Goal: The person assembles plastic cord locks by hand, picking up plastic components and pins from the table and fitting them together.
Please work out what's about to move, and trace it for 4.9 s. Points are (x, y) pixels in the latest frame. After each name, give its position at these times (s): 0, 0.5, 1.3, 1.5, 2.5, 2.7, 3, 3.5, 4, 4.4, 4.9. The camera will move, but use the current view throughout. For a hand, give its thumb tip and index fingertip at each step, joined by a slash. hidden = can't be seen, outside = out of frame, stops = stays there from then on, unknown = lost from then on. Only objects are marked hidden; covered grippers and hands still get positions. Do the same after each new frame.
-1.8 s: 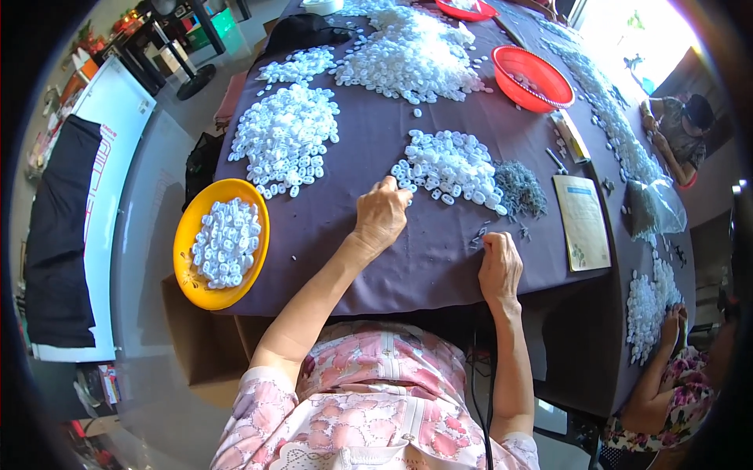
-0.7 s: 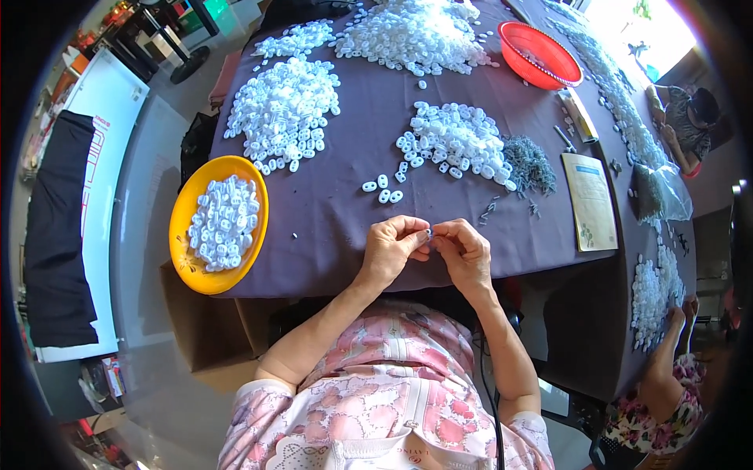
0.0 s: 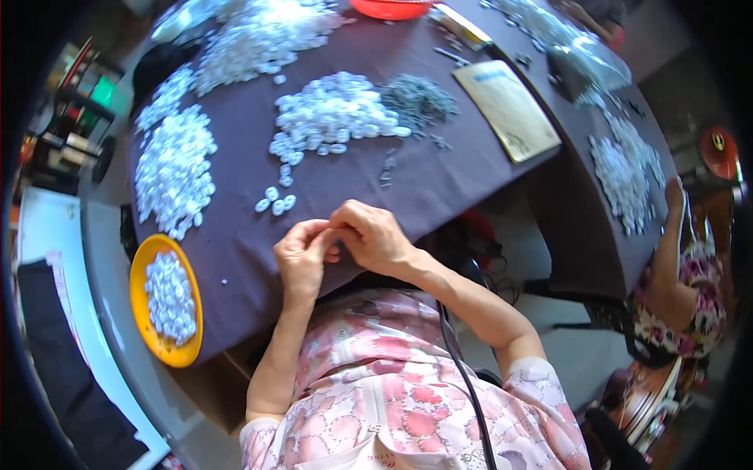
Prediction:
white oval cord lock piece: hidden hidden hidden hidden (302, 227) (298, 227) (302, 227) (332, 223) stops
white oval cord lock piece: (288, 202) (288, 202) (288, 202) (288, 202) (293, 205) (295, 202) (308, 207) (340, 215) (343, 209) (339, 215) (335, 219)
left hand: (330, 226)/(331, 223) (323, 227)/(321, 222) (340, 225)/(341, 222) (342, 227)/(345, 227) (294, 225)/(301, 222) (292, 225)/(299, 224) (296, 224)/(303, 223) (327, 220)/(331, 219) (334, 221)/(337, 219) stops
right hand: (341, 230)/(339, 224) (337, 234)/(337, 227) (353, 226)/(352, 225) (353, 227)/(354, 225) (311, 195)/(303, 191) (307, 197)/(299, 190) (318, 203)/(314, 194) (348, 215)/(340, 208) (349, 211)/(339, 200) (347, 215)/(336, 206) (346, 222)/(340, 213)

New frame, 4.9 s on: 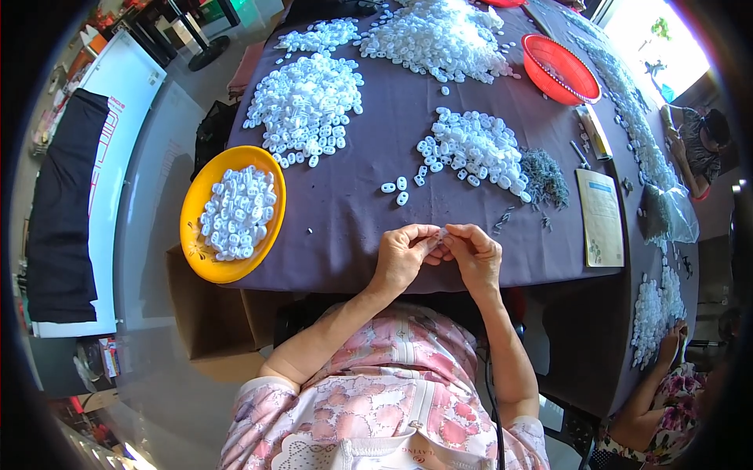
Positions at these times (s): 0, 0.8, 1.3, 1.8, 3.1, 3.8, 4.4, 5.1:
white oval cord lock piece: (437, 237) hidden hidden hidden (442, 243) (417, 225) hidden hidden
white oval cord lock piece: (442, 233) (443, 237) hidden hidden (444, 241) (420, 222) hidden hidden
left hand: (438, 233)/(443, 231) (439, 240)/(444, 232) (440, 241)/(442, 236) (439, 242)/(439, 242) (437, 239)/(436, 241) (411, 225)/(408, 228) (351, 187)/(350, 182) (430, 198)/(429, 200)
right hand: (446, 240)/(445, 230) (453, 244)/(450, 235) (452, 243)/(448, 237) (451, 243)/(448, 240) (465, 243)/(464, 235) (502, 232)/(506, 230) (499, 231)/(499, 225) (493, 236)/(492, 233)

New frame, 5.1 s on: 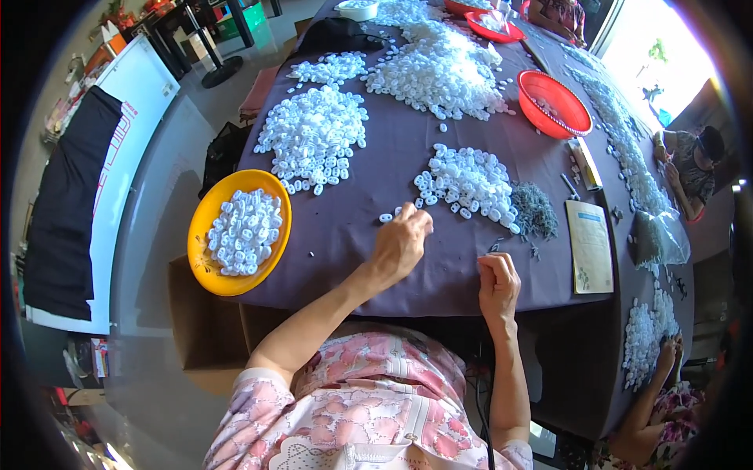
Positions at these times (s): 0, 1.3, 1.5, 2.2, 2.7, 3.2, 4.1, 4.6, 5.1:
white oval cord lock piece: (419, 204) (434, 273) (434, 273) (434, 273) (412, 263) (389, 252) (415, 259) (411, 259) (408, 259)
white oval cord lock piece: (399, 227) (399, 227) (399, 227) (399, 227) (399, 227) (398, 228) (426, 240) (420, 248) (416, 253)
small gray metal pin: (480, 257) (438, 273) hidden hidden hidden hidden hidden hidden hidden
left hand: (426, 228)/(425, 229) (431, 272)/(433, 272) (430, 274)/(432, 273) (432, 271)/(436, 272) (432, 270)/(435, 272) (393, 249)/(396, 254) (415, 254)/(416, 259) stops
right hand: (484, 264)/(483, 261) (442, 275)/(440, 270) (444, 278)/(438, 271) (445, 275)/(445, 265) (445, 272)/(441, 269) (408, 236)/(404, 226) (432, 244)/(431, 235) (428, 251)/(425, 242) (423, 258)/(419, 247)

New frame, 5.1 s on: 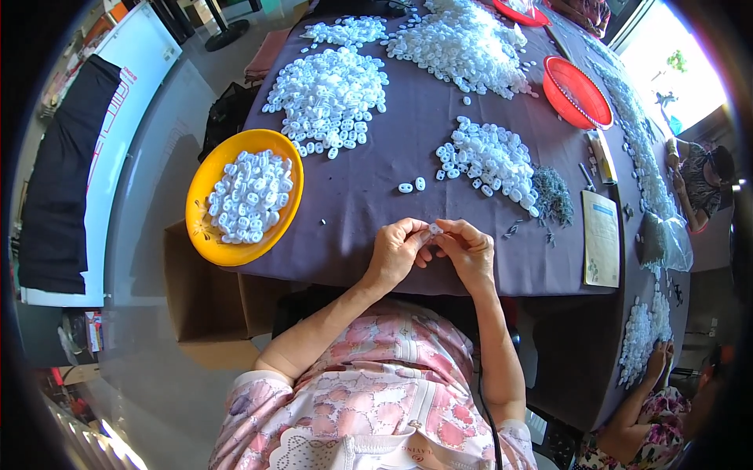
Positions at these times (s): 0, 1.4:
left hand: (429, 229)/(433, 233) (453, 249)/(454, 247)
right hand: (440, 235)/(436, 223) (465, 252)/(464, 246)

